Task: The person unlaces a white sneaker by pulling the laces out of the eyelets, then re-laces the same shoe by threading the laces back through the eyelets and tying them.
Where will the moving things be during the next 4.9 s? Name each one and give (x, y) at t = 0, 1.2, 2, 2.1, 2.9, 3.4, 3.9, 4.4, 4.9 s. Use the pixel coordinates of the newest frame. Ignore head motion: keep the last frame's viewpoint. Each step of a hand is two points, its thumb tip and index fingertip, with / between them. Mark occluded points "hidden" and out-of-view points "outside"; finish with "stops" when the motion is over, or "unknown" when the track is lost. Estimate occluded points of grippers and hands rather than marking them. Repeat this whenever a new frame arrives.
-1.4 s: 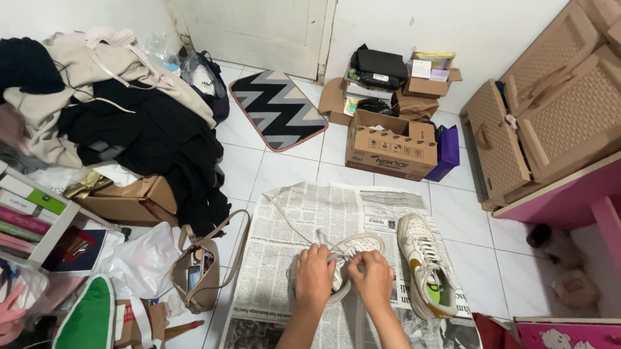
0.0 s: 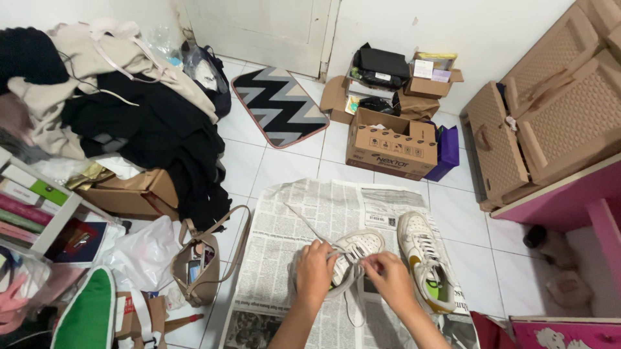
white shoelace: (351, 260) (364, 277) (346, 255) (344, 254) (351, 257) (352, 256) (344, 257) (348, 257) (360, 280)
right hand: (363, 267)/(367, 265) (382, 320)/(396, 323) (351, 263)/(356, 261) (348, 259)/(354, 258) (351, 267)/(358, 269) (354, 260)/(360, 258) (348, 254)/(351, 256) (352, 262)/(355, 262) (395, 273)/(391, 276)

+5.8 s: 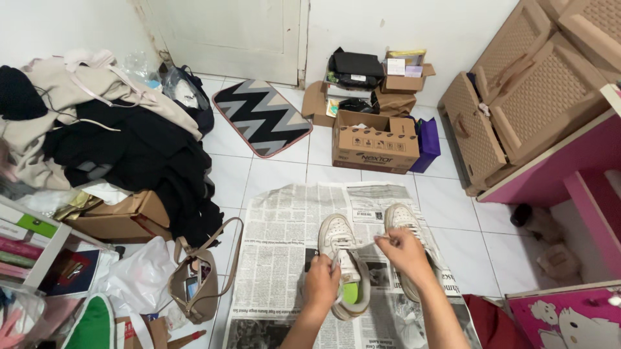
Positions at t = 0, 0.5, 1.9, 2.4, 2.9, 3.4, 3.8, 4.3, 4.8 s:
white sneaker with mustard swoosh: (343, 264) (344, 259) (335, 255) (333, 255) (341, 258) (341, 265) (342, 265) (339, 259) (338, 256)
white shoelace: (357, 246) (331, 249) (339, 247) (337, 253) (331, 255) (327, 260) (327, 265) (333, 257) (335, 255)
left hand: (338, 265)/(330, 265) (305, 264)/(306, 245) (367, 274)/(354, 266) (352, 269)/(346, 271) (337, 271)/(335, 271) (315, 290)/(314, 284) (266, 294)/(264, 305) (364, 282)/(351, 278) (357, 266)/(347, 268)
right hand: (378, 237)/(387, 244) (268, 248)/(277, 247) (352, 247)/(351, 247) (354, 248)/(352, 247) (356, 245)/(353, 248) (357, 243)/(355, 247) (360, 244)/(358, 247) (357, 244)/(356, 247) (361, 250)/(360, 251)

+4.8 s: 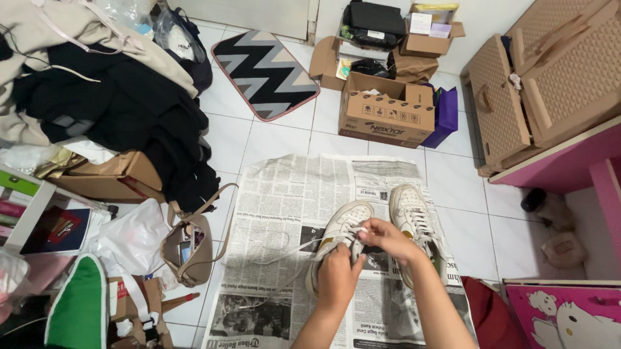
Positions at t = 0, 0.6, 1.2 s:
white shoelace: (335, 238) (340, 238) (347, 235)
left hand: (358, 254)/(347, 255) (305, 247)/(300, 247) (292, 263)/(303, 237)
right hand: (363, 235)/(362, 234) (369, 243)/(371, 242) (385, 234)/(380, 240)

